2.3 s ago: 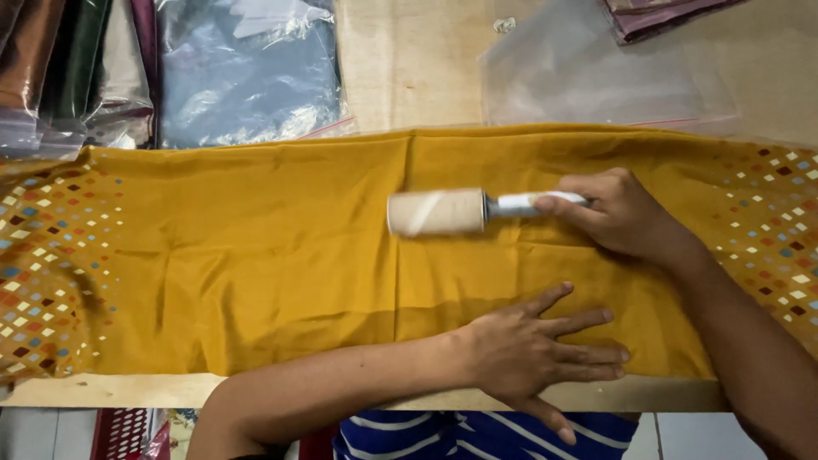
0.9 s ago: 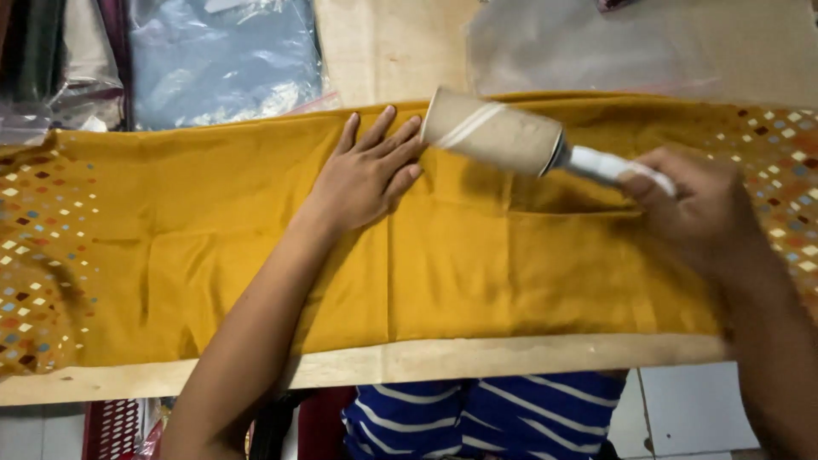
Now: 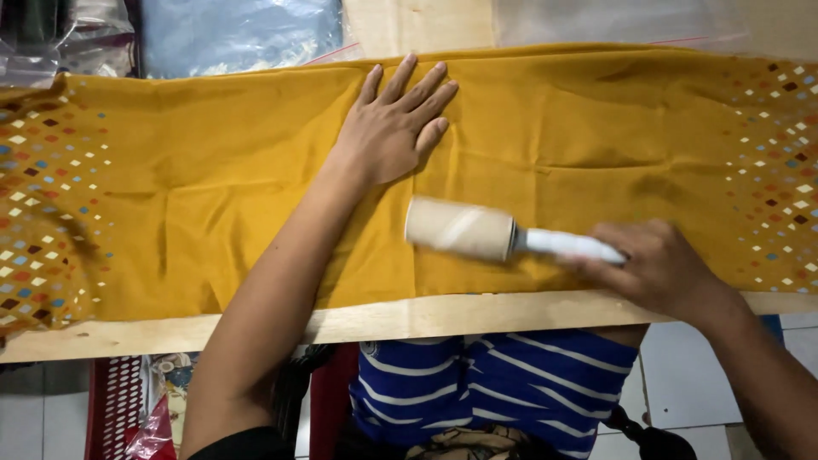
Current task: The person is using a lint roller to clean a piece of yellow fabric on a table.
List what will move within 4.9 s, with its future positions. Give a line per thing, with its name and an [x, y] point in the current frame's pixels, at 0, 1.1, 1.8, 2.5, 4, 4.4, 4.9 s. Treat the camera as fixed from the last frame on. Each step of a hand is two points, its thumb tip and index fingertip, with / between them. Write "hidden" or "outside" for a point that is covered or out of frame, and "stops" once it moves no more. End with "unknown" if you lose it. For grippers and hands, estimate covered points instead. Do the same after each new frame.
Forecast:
lint roller with white handle: [498, 236] [551, 269] [650, 176] [649, 95] [614, 55] [612, 79] [613, 54]
left hand: [443, 121]/[454, 82] [442, 122]/[452, 82] [478, 139]/[480, 94] [495, 184]/[488, 104] stops
right hand: [574, 264]/[594, 258] [631, 283]/[652, 293] [743, 126]/[786, 182] [727, 41]/[749, 90] [725, 20]/[752, 74] [712, 37]/[754, 81] [728, 20]/[755, 71]

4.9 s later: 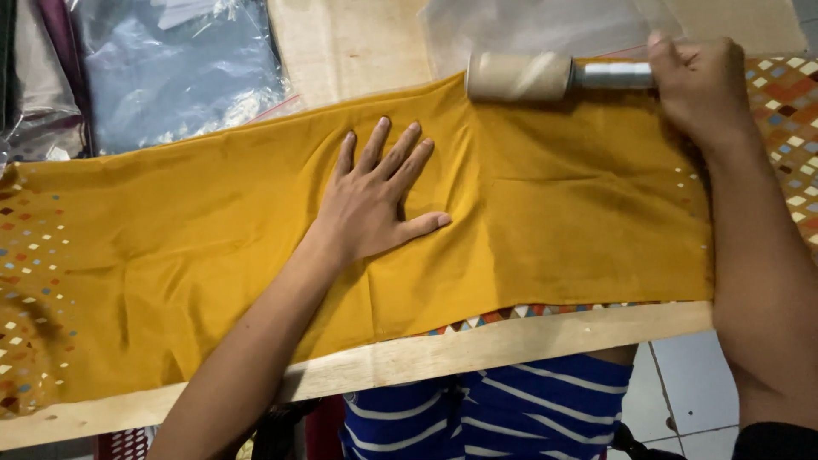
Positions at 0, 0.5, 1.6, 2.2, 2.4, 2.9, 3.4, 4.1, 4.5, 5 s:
lint roller with white handle: [552, 77] [574, 73] [581, 49] [623, 57] [636, 73] [633, 51] [604, 58] [557, 110] [564, 127] [570, 85]
left hand: [447, 219]/[430, 143] [449, 217]/[430, 138] [498, 154]/[464, 81] [531, 152]/[491, 126] [597, 331]/[612, 274] [573, 368]/[626, 290] [572, 366]/[625, 289] [572, 366]/[624, 290] [571, 366]/[626, 290] [591, 355]/[629, 278]
right hand: [655, 34]/[690, 81] [673, 27]/[706, 80] [687, 19]/[680, 69] [721, 21]/[765, 66] [717, 37]/[749, 85] [727, 23]/[767, 71] [697, 19]/[739, 74] [641, 50]/[690, 95] [643, 56]/[704, 99] [676, 30]/[715, 90]

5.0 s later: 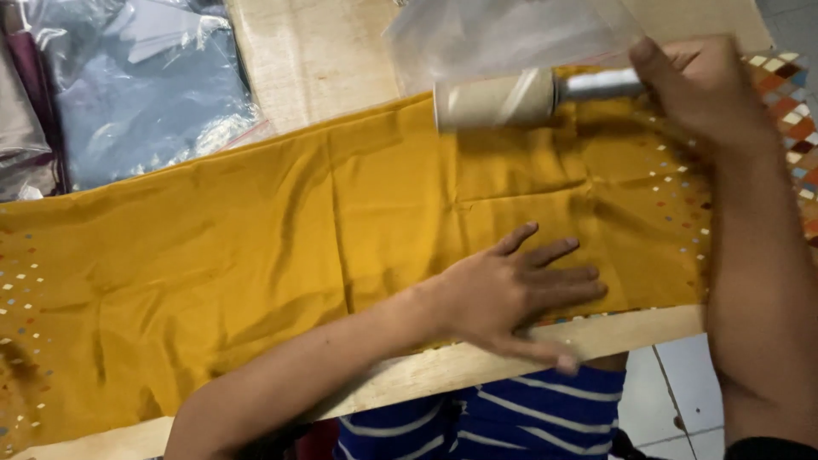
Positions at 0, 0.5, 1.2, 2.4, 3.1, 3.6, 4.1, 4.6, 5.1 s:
lint roller with white handle: [534, 97] [607, 169] [590, 207] [670, 215] [628, 145] [422, 68] [396, 85] [406, 69] [419, 89]
left hand: [565, 373]/[603, 290] [431, 122]/[452, 113] [461, 166]/[475, 127] [460, 162]/[474, 122] [492, 413]/[537, 338] [494, 415]/[545, 336] stops
right hand: [632, 39]/[676, 96] [683, 214]/[682, 183] [671, 236]/[657, 207] [763, 223]/[747, 226] [717, 134]/[717, 171] [479, 44]/[529, 87] [454, 70]/[495, 112] [464, 59]/[510, 100] [477, 66]/[517, 105]

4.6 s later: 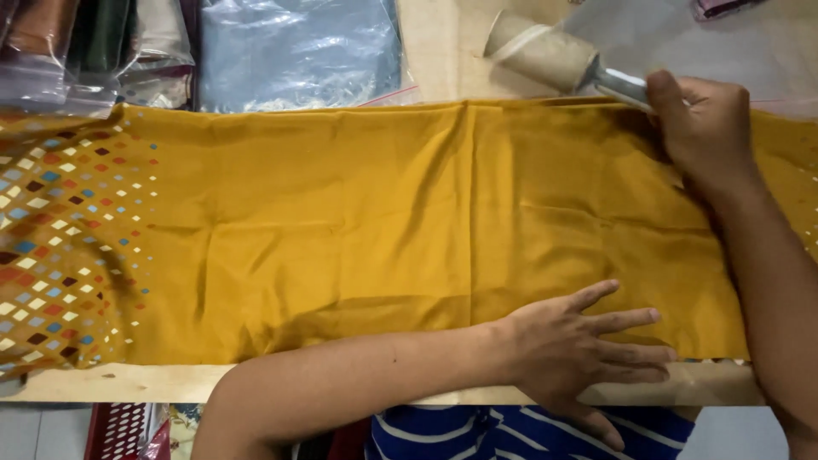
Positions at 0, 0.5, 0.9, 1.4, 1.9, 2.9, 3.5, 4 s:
lint roller with white handle: [578, 68] [581, 91] [581, 74] [531, 177] [532, 166] [530, 143] [512, 222] [510, 234]
left hand: [606, 443]/[666, 372] [609, 443]/[667, 374] [658, 421]/[656, 372] [389, 192]/[378, 133] [391, 192]/[375, 126] [400, 196]/[376, 124] [390, 186]/[373, 126] [391, 185]/[374, 124]
right hand: [655, 71]/[686, 125] [663, 82]/[688, 131] [652, 85]/[670, 134] [590, 168]/[621, 188] [601, 155]/[615, 178] [600, 142]/[615, 169] [587, 266]/[597, 239] [592, 282]/[599, 263]

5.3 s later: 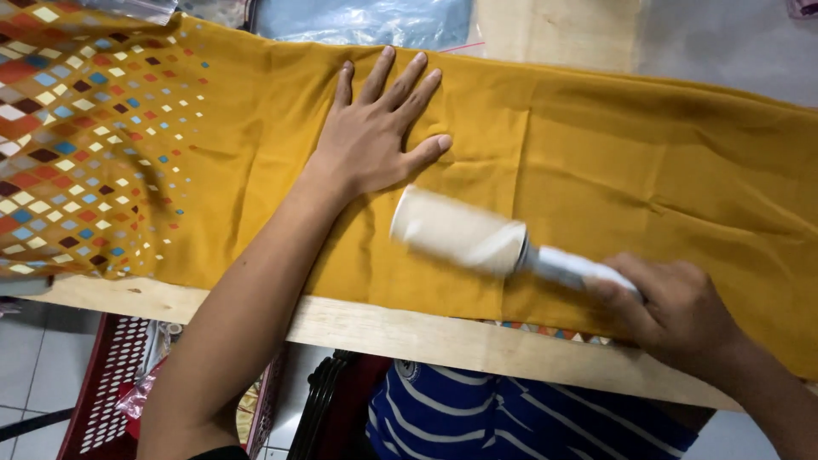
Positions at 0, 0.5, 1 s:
lint roller with white handle: [506, 249] [505, 242] [492, 259]
right hand: [605, 287]/[604, 284] [589, 286]/[605, 287] [571, 302]/[593, 305]

